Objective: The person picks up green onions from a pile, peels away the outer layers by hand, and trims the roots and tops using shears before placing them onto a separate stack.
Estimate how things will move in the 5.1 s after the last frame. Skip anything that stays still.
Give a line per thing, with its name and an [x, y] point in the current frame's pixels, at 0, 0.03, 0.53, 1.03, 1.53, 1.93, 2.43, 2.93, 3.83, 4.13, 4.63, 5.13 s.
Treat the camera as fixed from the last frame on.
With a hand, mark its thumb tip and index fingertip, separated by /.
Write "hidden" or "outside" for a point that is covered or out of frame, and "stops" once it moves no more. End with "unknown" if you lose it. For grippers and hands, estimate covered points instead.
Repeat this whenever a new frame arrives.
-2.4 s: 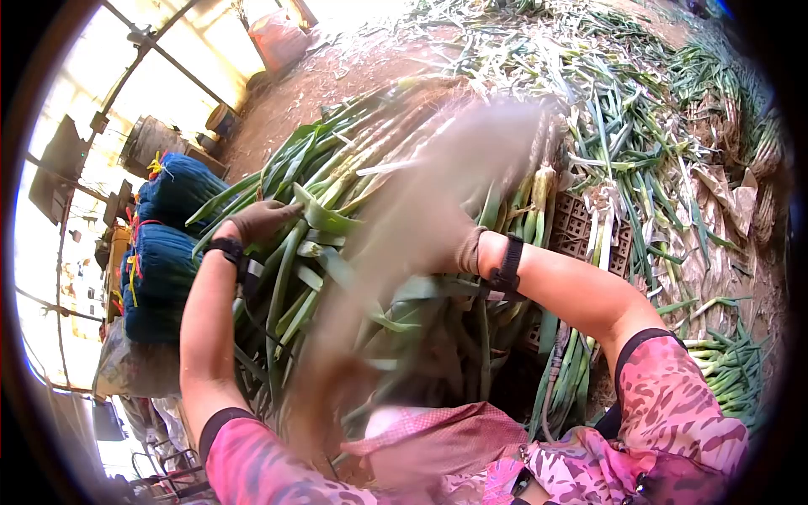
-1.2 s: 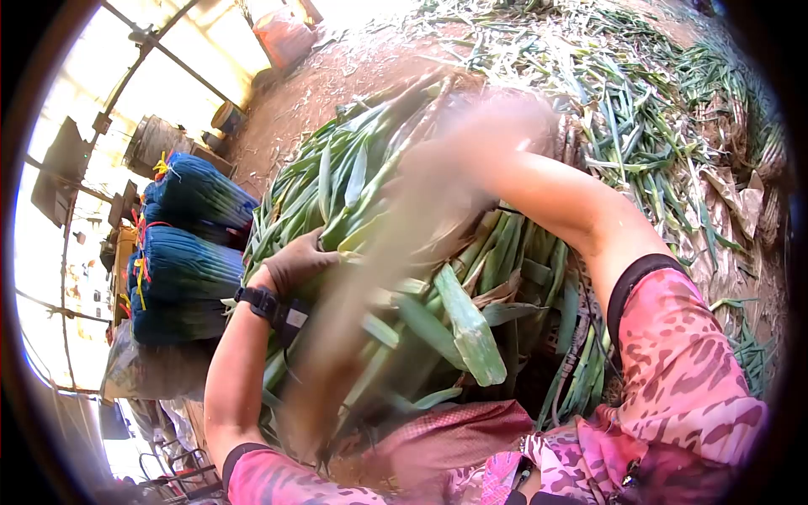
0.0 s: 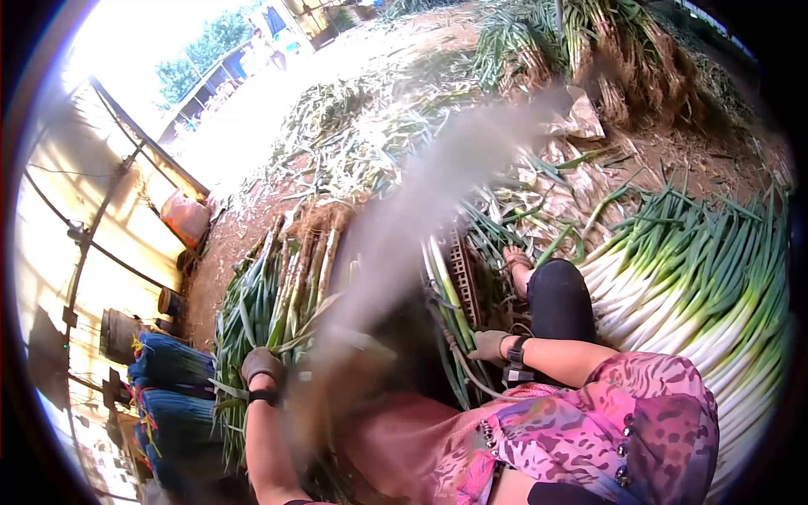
large bundle of unpeeled green onions: [271, 309] [270, 308] [297, 347] stops
metal hand tool with hose: [434, 307] [434, 307] hidden hidden hidden [481, 326] [414, 333] [408, 337] [460, 352] [469, 343] [503, 385] [484, 365]
small bunch of green onions: [319, 278] [319, 278] [331, 333] [346, 334] [366, 329] [379, 350] [374, 353] [374, 353] [402, 353] [412, 353] [428, 363] [437, 363]
left hand: [270, 358]/[266, 358] [271, 359]/[266, 358] [358, 378]/[342, 366] [365, 352]/[372, 347] [393, 359]/[396, 352] [419, 360]/[402, 350] [287, 336]/[270, 324] [307, 322]/[299, 324] [427, 363]/[400, 342] [422, 347]/[413, 337] [440, 373]/[439, 370] [448, 370]/[447, 366]
right hand: [465, 358]/[472, 343] [467, 357]/[476, 343] [467, 340]/[472, 337] [437, 333]/[441, 302] [441, 322]/[444, 314] [485, 344]/[481, 328] [419, 353]/[413, 312] [413, 354]/[410, 316] [462, 360]/[467, 339] [465, 345]/[466, 341] [518, 405]/[501, 377] [475, 372]/[474, 356]

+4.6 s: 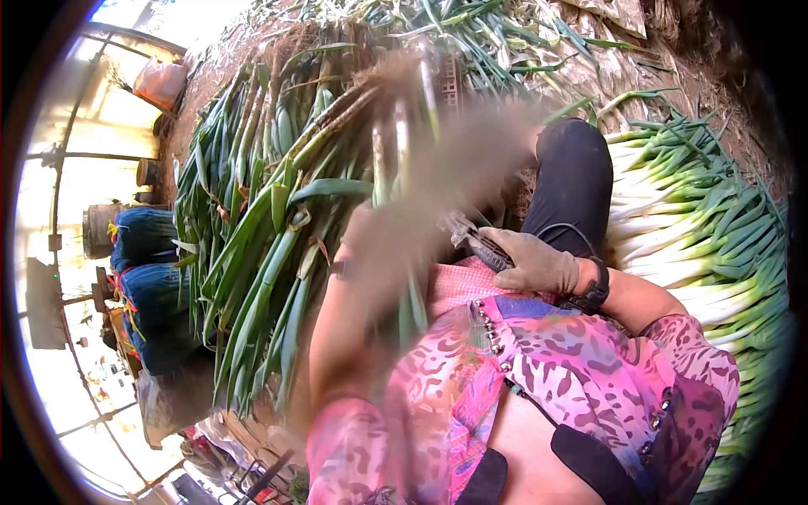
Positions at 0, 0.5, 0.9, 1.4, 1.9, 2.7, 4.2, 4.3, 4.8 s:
metal hand tool with hose: [482, 247] [463, 217] [456, 196] [475, 242] [458, 219] [453, 206] [492, 261] [493, 245] [462, 199]
small bunch of green onions: [394, 202] [405, 203] [402, 194] [398, 206] [411, 202] [407, 217] hidden hidden hidden
left hand: [407, 217]/[406, 212] [416, 214]/[417, 209] [417, 225]/[417, 210] [405, 231]/[402, 221] [431, 234]/[423, 222] [383, 207]/[380, 201] [448, 232]/[425, 228] [442, 228]/[425, 225] [428, 214]/[400, 204]
right hand: [497, 279]/[481, 236] [451, 222]/[452, 203] [438, 196]/[445, 184] [481, 276]/[470, 236] [454, 226]/[455, 207] [447, 206]/[455, 190] [503, 291]/[496, 255] [499, 276]/[493, 238] [441, 197]/[445, 183]

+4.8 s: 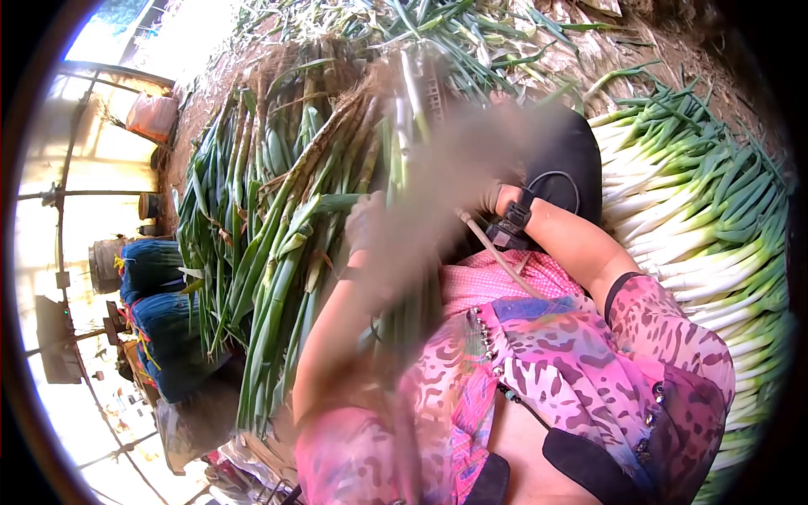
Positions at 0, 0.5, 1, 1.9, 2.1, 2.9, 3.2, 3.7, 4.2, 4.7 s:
metal hand tool with hose: [454, 198] [442, 170] [452, 228] [468, 242] [468, 251] [449, 221] [462, 249] [447, 219] [438, 178] [436, 203]
left hand: [419, 216]/[392, 209] [432, 226]/[412, 229] [360, 211]/[355, 204] [407, 248]/[394, 237] [389, 223]/[391, 221] [387, 245]/[376, 235] [357, 232]/[356, 225] [382, 234]/[380, 230] [423, 239]/[404, 230] [382, 216]/[375, 212]
right hand: [433, 199]/[436, 185] [419, 159]/[434, 152] [455, 247]/[454, 228] [472, 273]/[466, 243] [474, 278]/[461, 234] [447, 236]/[449, 220] [473, 278]/[459, 244] [443, 236]/[447, 223] [420, 179]/[432, 184] [422, 200]/[431, 193]

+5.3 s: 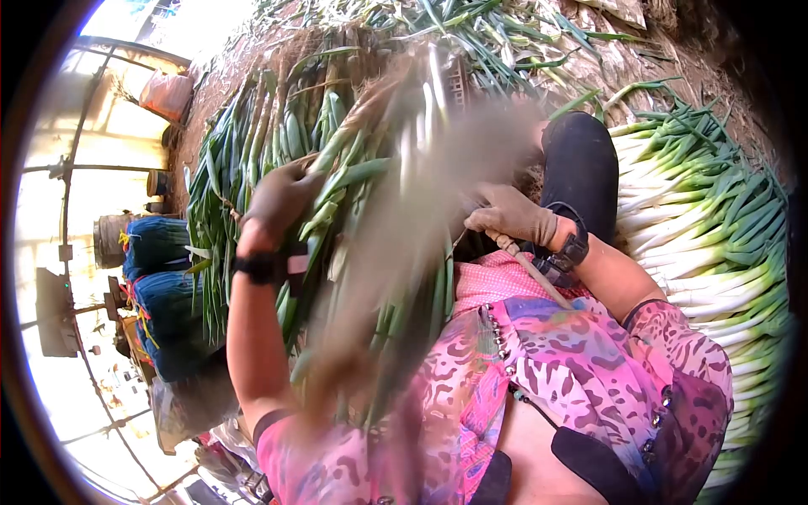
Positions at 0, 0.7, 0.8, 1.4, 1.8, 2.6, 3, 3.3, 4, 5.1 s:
metal hand tool with hose: [475, 210] [483, 247] [479, 257] [479, 251] [477, 224] [461, 198] [454, 170] [459, 213] stops
long green onion: [318, 170] [399, 193] [400, 192] [399, 186] [402, 188] [405, 193] [408, 200] [412, 216] hidden hidden
handful of thick green onions: [304, 209] [304, 209] [304, 209] [304, 209] [304, 209] [304, 209] [304, 209] [300, 212] [369, 186] [378, 190]
left hand: [322, 176]/[313, 191] [419, 216]/[407, 205] [417, 213]/[407, 204] [409, 203]/[391, 194] [409, 208]/[391, 206] [422, 234]/[405, 237] [425, 249]/[410, 252] [295, 222]/[290, 213] [358, 201]/[343, 195] [360, 202]/[347, 190]
right hand: [470, 223]/[474, 211] [490, 271]/[483, 235] [486, 279]/[480, 240] [486, 281]/[478, 235] [474, 239]/[478, 214] [442, 185]/[455, 180] [435, 170]/[450, 166] [448, 213]/[454, 199] [463, 246]/[461, 221] [461, 239]/[467, 224]

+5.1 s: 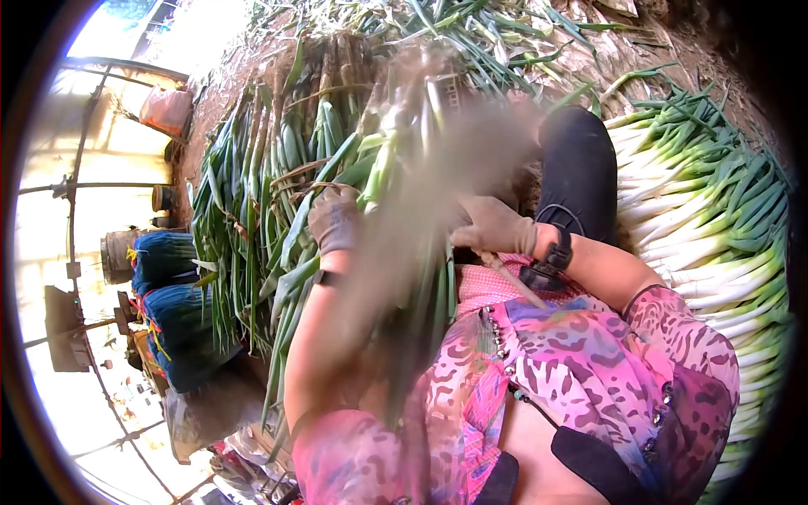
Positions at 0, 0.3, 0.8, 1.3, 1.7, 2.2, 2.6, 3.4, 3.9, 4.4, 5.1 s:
metal hand tool with hose: [457, 222] [459, 262] [456, 242] [449, 215] [439, 202] [430, 178] [425, 179] [430, 189] hidden hidden hidden
handful of thick green onions: [370, 199] [363, 208] [361, 198] [368, 199] [365, 201] [364, 209] [361, 216] [346, 230] [384, 186] [361, 172] [385, 191]
left hand: [358, 210]/[345, 199] [369, 241]/[348, 226] [358, 217]/[348, 218] [372, 205]/[373, 208] [374, 210]/[385, 220] [367, 247]/[375, 246] [355, 254]/[374, 250] [340, 264]/[363, 255] [408, 213]/[397, 202] [309, 192]/[315, 186] [391, 257]/[382, 211]
right hand: [457, 242]/[463, 228] [471, 288]/[456, 255] [458, 263]/[458, 237] [442, 215]/[441, 192] [422, 195]/[436, 189] [406, 170]/[418, 160] [400, 175]/[411, 159] [410, 186]/[416, 168] [431, 177]/[433, 177] [391, 137]/[385, 152] [420, 98]/[372, 101]

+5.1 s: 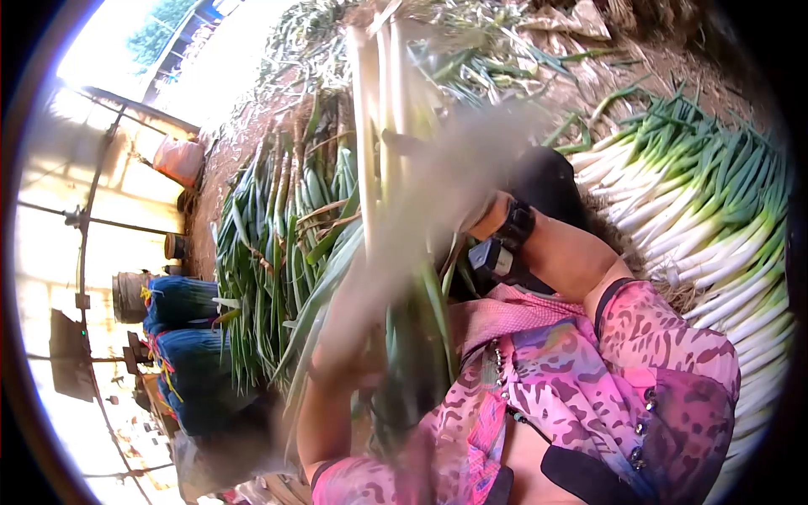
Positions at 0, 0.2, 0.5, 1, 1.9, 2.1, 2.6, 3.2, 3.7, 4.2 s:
handful of thick green onions: [385, 221] [360, 262] [303, 316] [335, 313] [391, 328] [406, 325] [399, 362] [343, 310] [391, 313] [350, 364]
peeled onion skins: hidden hidden [355, 131] [444, 223] [465, 148] [458, 232] [594, 52] outside hidden hidden
left hand: [394, 282]/[386, 244] [386, 277]/[377, 247] [358, 342]/[344, 287] [365, 378]/[362, 329] [422, 378]/[417, 351] [435, 377]/[434, 346] [424, 403]/[421, 383] [393, 356]/[376, 341] [392, 356]/[393, 337] [381, 387]/[373, 370]
right hand: [407, 141]/[371, 148] [323, 223]/[330, 185] [352, 194]/[362, 94] [390, 114]/[397, 73] [445, 84]/[449, 74] [415, 159]/[409, 150] [592, 17]/[596, 19] [446, 34]/[457, 25] [336, 235]/[330, 231] [304, 51]/[300, 46]

